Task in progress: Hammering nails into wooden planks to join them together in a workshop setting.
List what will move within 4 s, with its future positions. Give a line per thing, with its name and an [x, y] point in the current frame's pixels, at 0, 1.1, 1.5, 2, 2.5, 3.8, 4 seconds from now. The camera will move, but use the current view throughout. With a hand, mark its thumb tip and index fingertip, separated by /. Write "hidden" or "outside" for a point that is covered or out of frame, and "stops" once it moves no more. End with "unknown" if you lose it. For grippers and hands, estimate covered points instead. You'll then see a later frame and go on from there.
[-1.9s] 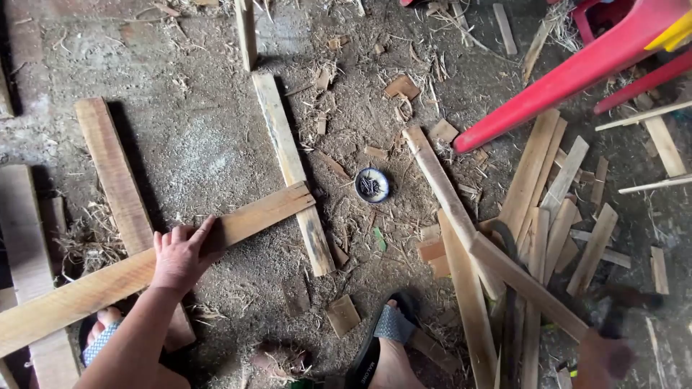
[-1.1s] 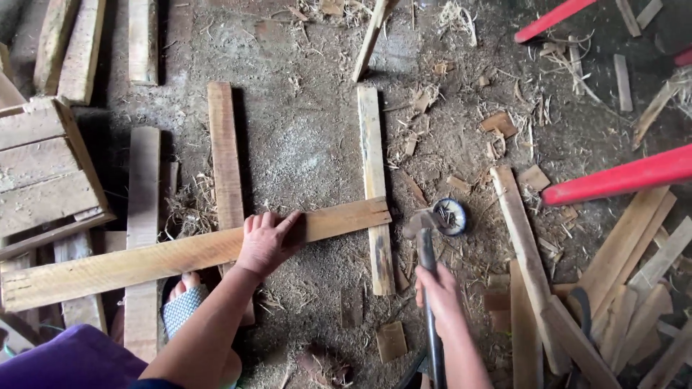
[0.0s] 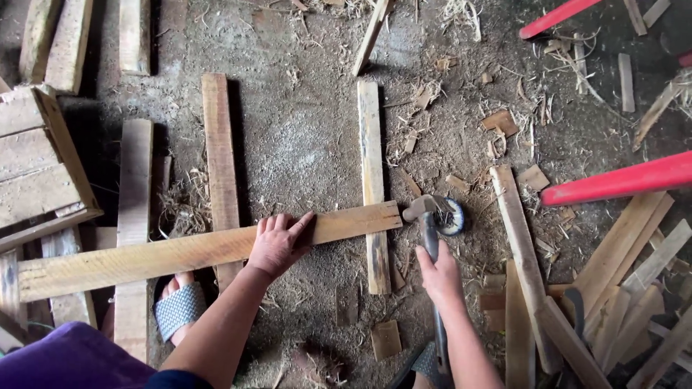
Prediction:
claw hammer: [435, 270] [430, 257] [422, 255] [397, 277] [407, 272] [433, 266] [436, 267]
right hand: [419, 248]/[425, 256] [411, 246]/[422, 237] [402, 249]/[419, 230] [385, 269]/[398, 242] [394, 265]/[406, 239] [415, 252]/[426, 237] [423, 255]/[438, 237]

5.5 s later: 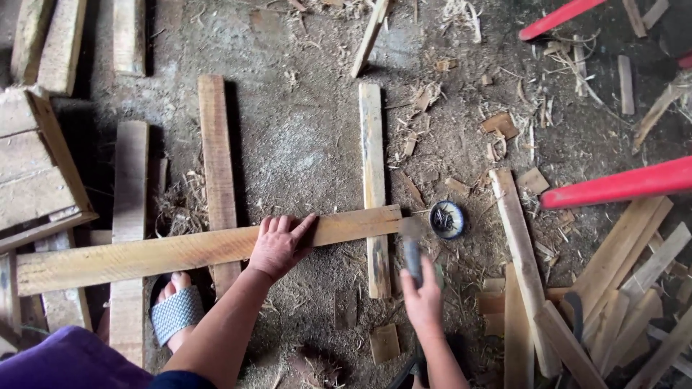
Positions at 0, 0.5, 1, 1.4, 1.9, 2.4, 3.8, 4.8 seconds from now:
claw hammer: [416, 281] [420, 280] [410, 272] [382, 288] [396, 288] [421, 278] [416, 279] [421, 273]
right hand: [404, 271]/[416, 254] [407, 267]/[410, 276] [398, 262]/[409, 266] [362, 275]/[372, 266] [380, 276]/[390, 272] [409, 263]/[412, 272] [399, 266]/[407, 276] [398, 261]/[414, 272]

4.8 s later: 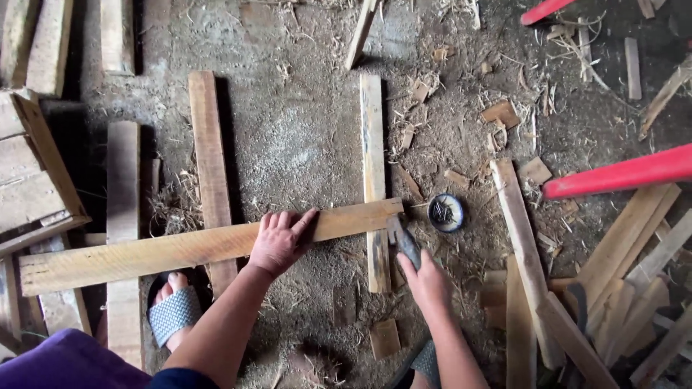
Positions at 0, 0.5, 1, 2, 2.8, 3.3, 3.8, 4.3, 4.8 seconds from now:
long wooden plank: [213, 244] [215, 244] [218, 236] [333, 274] [350, 282] [360, 282] [403, 354] [398, 342] [405, 347]
claw hammer: [419, 270] [414, 268] [492, 298] outside outside outside outside outside outside
left hand: [312, 248]/[314, 211] [318, 244]/[317, 208] [309, 231]/[328, 206] [335, 279]/[393, 243] [339, 294]/[400, 258] [345, 289]/[408, 260] [449, 363]/[507, 299] [429, 351]/[497, 303] [437, 357]/[501, 308]
right hand: [396, 258]/[413, 269] [397, 256]/[408, 271] [489, 280]/[495, 282] outside/[640, 357] outside outside outside outside outside

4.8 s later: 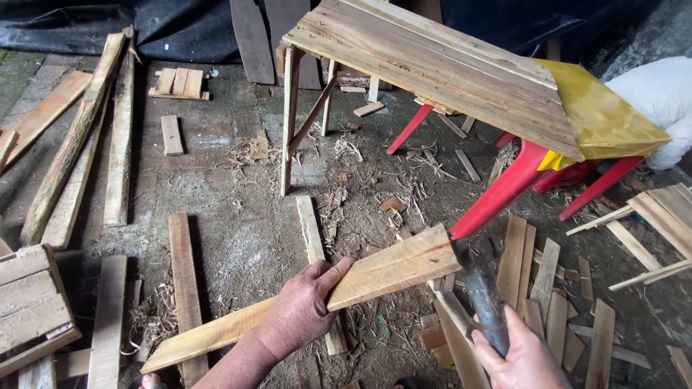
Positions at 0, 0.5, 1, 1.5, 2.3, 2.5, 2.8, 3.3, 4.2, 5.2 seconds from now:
long wooden plank: [314, 297] [309, 289] [302, 283] [301, 280] [312, 278] [310, 264] [298, 248] [171, 341] [123, 385] [143, 365]
claw hammer: [490, 313] [448, 315] [436, 316] [466, 315] [477, 308] [467, 311] [433, 316] [404, 345] [375, 363] [370, 371]
left hand: [334, 302]/[352, 258] [333, 286]/[345, 242] [329, 278]/[340, 238] [323, 283]/[345, 243] [347, 294]/[328, 299] [337, 284]/[345, 274] [337, 259]/[332, 265] [280, 277]/[272, 304] [256, 321]/[258, 299] [277, 328]/[273, 290]
right hand: [476, 333]/[476, 323] [427, 338]/[420, 317] [418, 346]/[406, 322] [437, 330]/[440, 306] [462, 311]/[454, 294] [449, 318]/[442, 299] [420, 331]/[413, 313] [396, 342]/[390, 339] [369, 367]/[364, 362] [358, 372]/[363, 365]

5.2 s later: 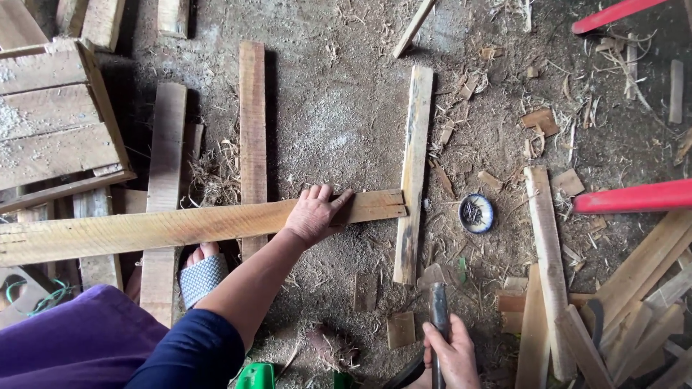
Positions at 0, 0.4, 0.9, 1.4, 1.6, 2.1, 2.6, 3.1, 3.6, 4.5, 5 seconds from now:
long wooden plank: [200, 225] [203, 224] [202, 226] [198, 229] [203, 224] [201, 225] [202, 224] [214, 188] [221, 223] [249, 257] [266, 271]
claw hammer: [439, 330] [434, 309] [418, 269] [419, 262] [430, 263] [420, 261] [443, 282] [471, 302] [482, 324] [512, 371] [563, 380]
left hand: [344, 232]/[351, 188] [355, 231]/[351, 191] [350, 231]/[350, 192] [352, 231]/[350, 194] [351, 230]/[351, 192] [352, 231]/[351, 192] [349, 233]/[353, 193] [339, 179]/[347, 180] [338, 211]/[382, 199] [363, 247]/[406, 224] [374, 262]/[417, 240]
right hand: [426, 326]/[431, 316] [425, 303]/[428, 290] [406, 252]/[411, 256] [404, 247]/[413, 251] [414, 248]/[420, 255] [405, 250]/[413, 257] [433, 258]/[434, 270] [459, 296]/[457, 276] [461, 319]/[495, 274] [485, 372]/[500, 331] [537, 388]/[556, 355]

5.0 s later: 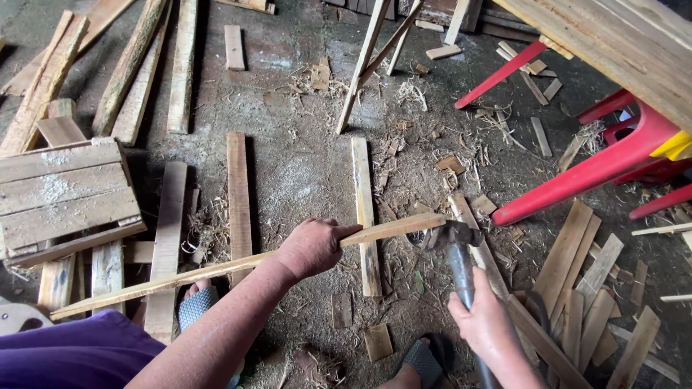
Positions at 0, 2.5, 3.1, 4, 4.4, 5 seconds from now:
long wooden plank: [259, 259] [251, 238] [227, 233] [259, 264] [259, 237] [271, 254]
claw hammer: [466, 290] hidden [437, 348] [449, 319] [467, 318] [456, 293]
left hand: [334, 241]/[361, 225] [343, 244]/[366, 229] [299, 247]/[329, 238] [328, 282]/[343, 221] [315, 242]/[323, 190] [316, 266]/[335, 208]

